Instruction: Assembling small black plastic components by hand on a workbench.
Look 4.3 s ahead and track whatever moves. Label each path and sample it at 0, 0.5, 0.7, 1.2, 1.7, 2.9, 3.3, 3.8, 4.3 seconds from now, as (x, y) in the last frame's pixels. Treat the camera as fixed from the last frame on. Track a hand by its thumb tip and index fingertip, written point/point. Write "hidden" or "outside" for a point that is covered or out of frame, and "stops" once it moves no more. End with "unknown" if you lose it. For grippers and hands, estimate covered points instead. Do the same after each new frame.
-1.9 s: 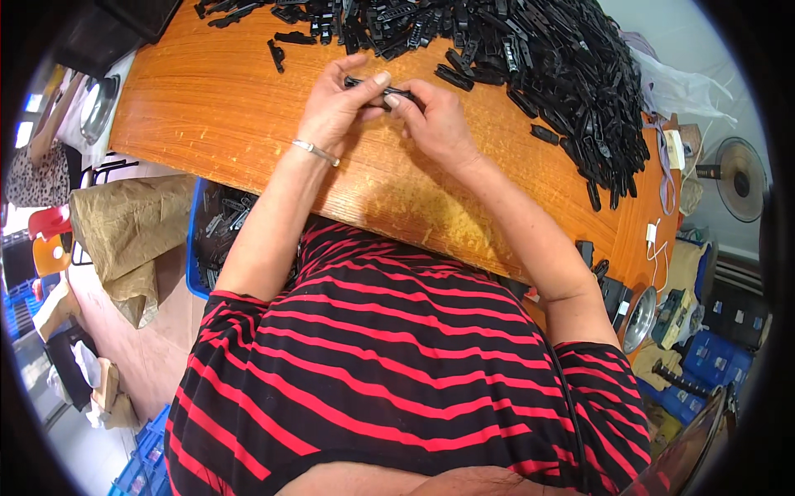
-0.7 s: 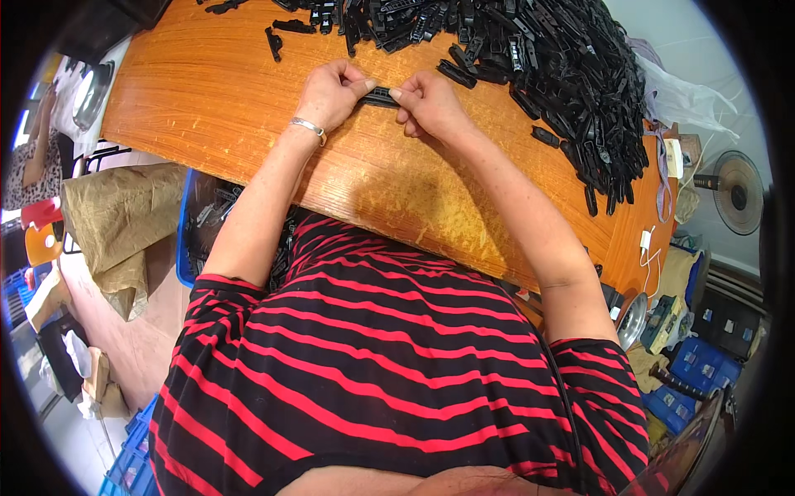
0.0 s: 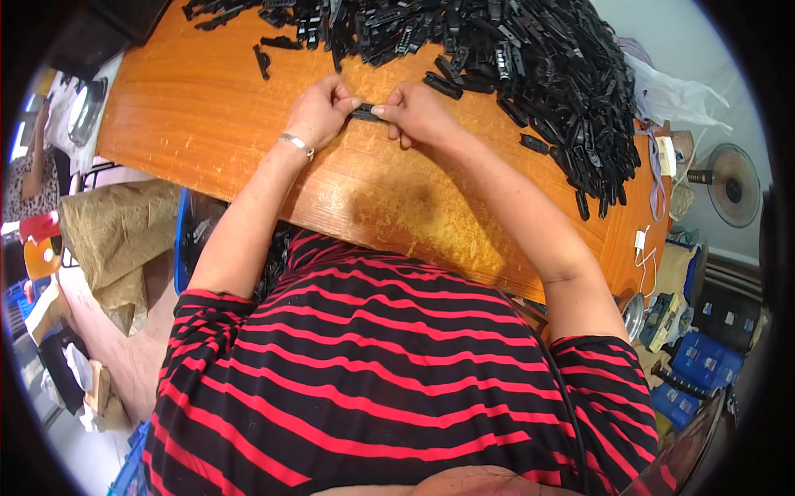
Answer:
black plastic slotted strip: (261, 61) (261, 61) (261, 61) (269, 63) (326, 95) (366, 118) (367, 123) (369, 126) (382, 152)
black plastic clip base: (443, 86) (443, 86) (443, 86) (411, 95) (360, 131) (362, 124) (366, 130) (365, 133) (376, 150)
black plastic clip base: (448, 71) (449, 66) (440, 70) (424, 73) stops
left hand: (357, 101)/(340, 103) (203, 220)/(200, 223) (215, 147)/(212, 149) (277, 63)/(271, 53) (320, 109)/(316, 94) (351, 104)/(345, 103) (356, 115)/(348, 115) (356, 123)/(345, 121) (363, 153)/(361, 139)
right hand: (374, 110)/(389, 117) (453, 81)/(459, 69) (443, 84)/(450, 72) (425, 95)/(427, 88) (370, 124)/(375, 117) (375, 112)/(381, 114) (378, 119)/(389, 126) (381, 130)/(390, 135) (386, 154)/(395, 136)

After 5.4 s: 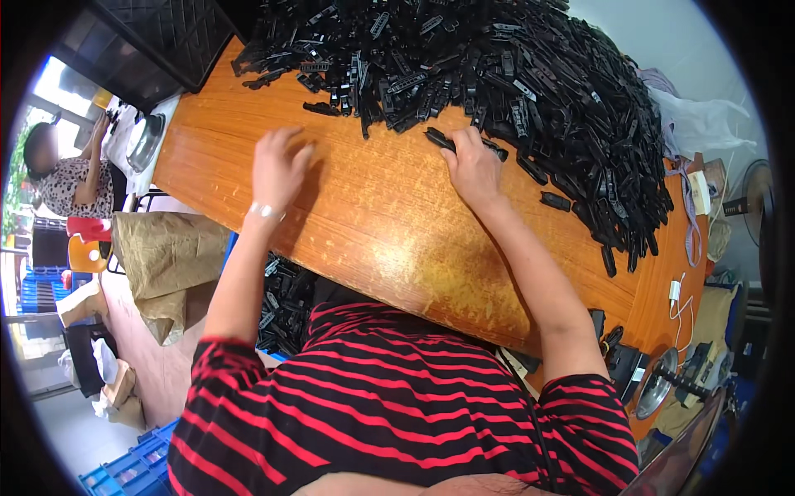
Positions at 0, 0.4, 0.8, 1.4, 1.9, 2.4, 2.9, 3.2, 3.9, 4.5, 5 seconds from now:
black plastic slotted strip: (322, 109) (342, 123) (359, 156) (406, 179) (399, 187) (394, 187) (393, 188) (308, 250) hidden hidden hidden
black plastic clip base: (441, 140) (429, 159) (397, 191) (400, 192) (400, 192) (395, 192) (393, 193) (306, 255) hidden hidden hidden
black plastic slotted strip: hidden hidden (346, 126) (346, 126) (346, 126) (346, 126) (346, 126) (346, 126) (352, 130) (390, 172) (403, 183)
black plastic clip base: (494, 150) (494, 150) (494, 150) (494, 150) (494, 150) (494, 150) (494, 150) (494, 150) (405, 186) (399, 190) (399, 190)
left hand: (305, 147)/(297, 129) (342, 129)/(340, 110) (369, 155)/(358, 145) (398, 164)/(392, 160) (395, 171)/(388, 170) (391, 172)/(381, 172) (390, 175)/(376, 174) (296, 237)/(287, 239) (342, 127)/(351, 115) (391, 150)/(394, 155) (398, 172)/(392, 172)
right hand: (444, 151)/(452, 137) (436, 167)/(440, 154) (405, 199)/(409, 180) (417, 171)/(419, 174) (409, 182)/(418, 183) (405, 184)/(420, 183) (403, 191)/(416, 188) (394, 216)/(403, 213) (416, 198)/(419, 190) (411, 168)/(419, 166) (414, 178)/(423, 186)

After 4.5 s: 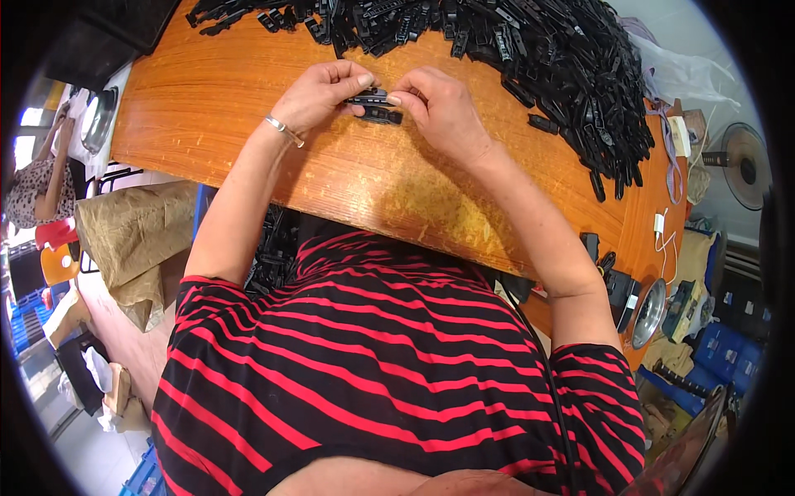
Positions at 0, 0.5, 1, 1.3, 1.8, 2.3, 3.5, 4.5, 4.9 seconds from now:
black plastic slotted strip: (371, 97) (384, 110) (382, 111) (381, 107) (360, 123) hidden hidden hidden hidden
black plastic clip base: (380, 115) (380, 115) (382, 119) (381, 115) (362, 131) hidden hidden hidden hidden
black plastic slotted strip: hidden hidden hidden hidden hidden hidden (371, 82) (380, 110) (352, 136)
black plastic clip base: hidden hidden hidden hidden hidden (463, 48) (377, 113) (380, 117) (353, 142)
left hand: (370, 76)/(372, 82) (377, 101)/(370, 101) (373, 102)/(363, 103) (373, 102)/(357, 101) (348, 127)/(353, 123) (214, 173)/(210, 164) (361, 73)/(355, 71) (367, 105)/(356, 106) (329, 131)/(321, 136)
right hand: (395, 92)/(402, 90) (394, 105)/(404, 113) (391, 112)/(407, 114) (390, 115)/(415, 114) (388, 118)/(401, 115) (473, 48)/(464, 36) (391, 87)/(391, 92) (388, 110)/(402, 117) (389, 119)/(401, 127)

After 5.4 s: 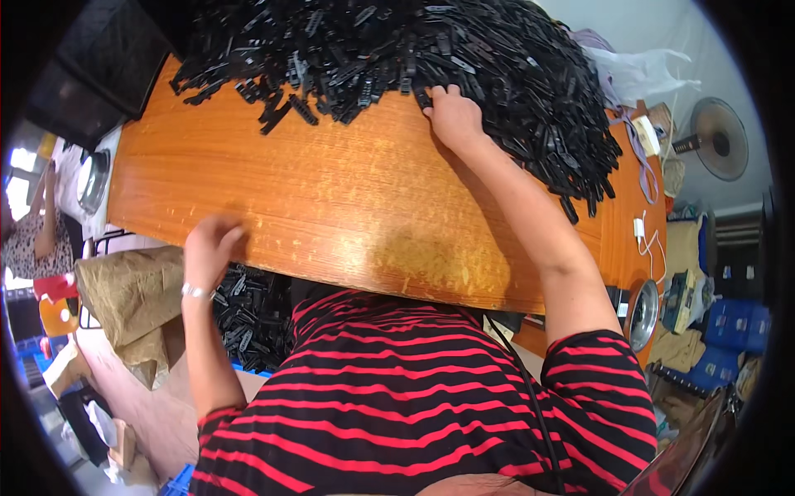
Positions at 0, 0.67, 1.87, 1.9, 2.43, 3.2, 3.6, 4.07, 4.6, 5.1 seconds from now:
black plastic slotted strip: hidden (313, 119) (359, 196) (359, 197) (359, 198) hidden hidden hidden hidden hidden
black plastic clip base: hidden (392, 144) (358, 206) (358, 206) (360, 206) hidden hidden hidden hidden hidden
black plastic clip base: (424, 98) (323, 167) (323, 167) (323, 167) (323, 167) (323, 167) (331, 165) (336, 182) stops
black plastic slotted strip: (276, 118) (276, 118) (276, 118) (276, 118) (276, 118) (276, 118) (274, 117) (321, 158) (332, 179) (331, 181)
left hand: (236, 229)/(229, 225) (305, 123)/(305, 112) (345, 190)/(339, 192) (346, 191)/(339, 193) (348, 195)/(333, 197) (224, 249)/(219, 250) (272, 125)/(263, 117) (305, 159)/(305, 158) (320, 170)/(314, 173) (323, 174)/(312, 176)
right hand: (427, 111)/(437, 97) (392, 135)/(397, 128) (372, 191)/(377, 194) (372, 192)/(377, 195) (371, 195)/(382, 198) (328, 197)/(327, 188) (348, 167)/(347, 154) (343, 143)/(345, 132) (347, 168)/(353, 171) (345, 175)/(359, 174)

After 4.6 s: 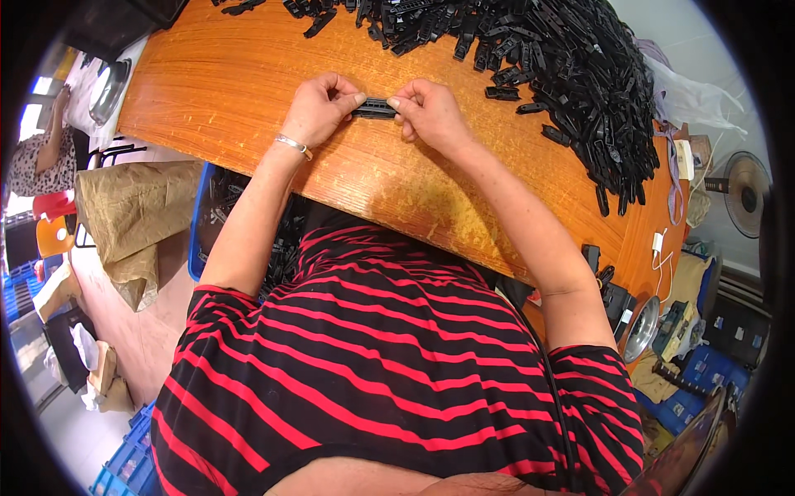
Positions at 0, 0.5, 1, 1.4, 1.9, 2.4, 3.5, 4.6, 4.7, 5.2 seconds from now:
black plastic clip base: (375, 113) (374, 117) (322, 156) hidden hidden hidden hidden hidden hidden hidden
black plastic slotted strip: (375, 104) (374, 106) (325, 149) hidden hidden hidden hidden hidden hidden hidden
black plastic clip base: (502, 93) (502, 93) (502, 93) (473, 78) (454, 106) (437, 133) (375, 139) (381, 145) stops
black plastic slotted strip: hidden hidden hidden hidden (408, 47) (406, 84) (376, 95) (385, 125) (377, 132) (377, 113)
black plastic clip base: hidden hidden hidden hidden hidden (450, 86) hidden (391, 100) stops
left hand: (361, 96)/(354, 98) (362, 101)/(350, 101) (299, 145)/(291, 148) (294, 92)/(289, 80) (402, 54)/(404, 36) (386, 87)/(396, 76) (371, 105)/(362, 82) (376, 110)/(369, 110) (371, 115)/(363, 116) (380, 113)/(371, 90)
right hand: (391, 99)/(396, 104) (386, 106)/(401, 108) (393, 120)/(407, 124) (461, 78)/(468, 75) (450, 60)/(457, 47) (452, 104)/(454, 99) (380, 147)/(388, 131) (395, 127)/(398, 125) (390, 133)/(396, 134) (380, 138)/(385, 141)

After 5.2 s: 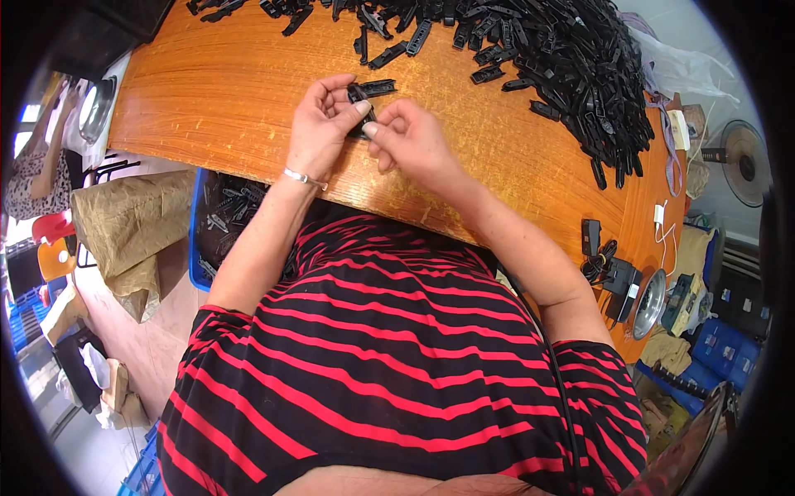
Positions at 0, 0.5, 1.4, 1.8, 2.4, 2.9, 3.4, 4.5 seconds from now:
black plastic slotted strip: (361, 104) (377, 111) (369, 126) (368, 129) hidden hidden hidden hidden
black plastic clip base: (376, 88) (376, 88) (376, 88) (376, 88) (371, 93) (363, 114) (371, 117) (363, 124)
black plastic slotted strip: (361, 45) (361, 45) (361, 45) (361, 45) (361, 45) (360, 36) (368, 93) (364, 117)
left hand: (364, 103)/(353, 82) (369, 108)/(361, 86) (360, 116)/(351, 118) (361, 125)/(346, 123) (267, 121)/(265, 115) (358, 48)/(343, 39) (349, 90)/(356, 85) (349, 110)/(337, 112)
right hand: (366, 129)/(372, 131) (383, 98)/(384, 101) (379, 123)/(391, 125) (381, 127)/(396, 127) (381, 102)/(386, 90) (369, 129)/(377, 116) (382, 76)/(387, 73) (378, 121)/(397, 117)

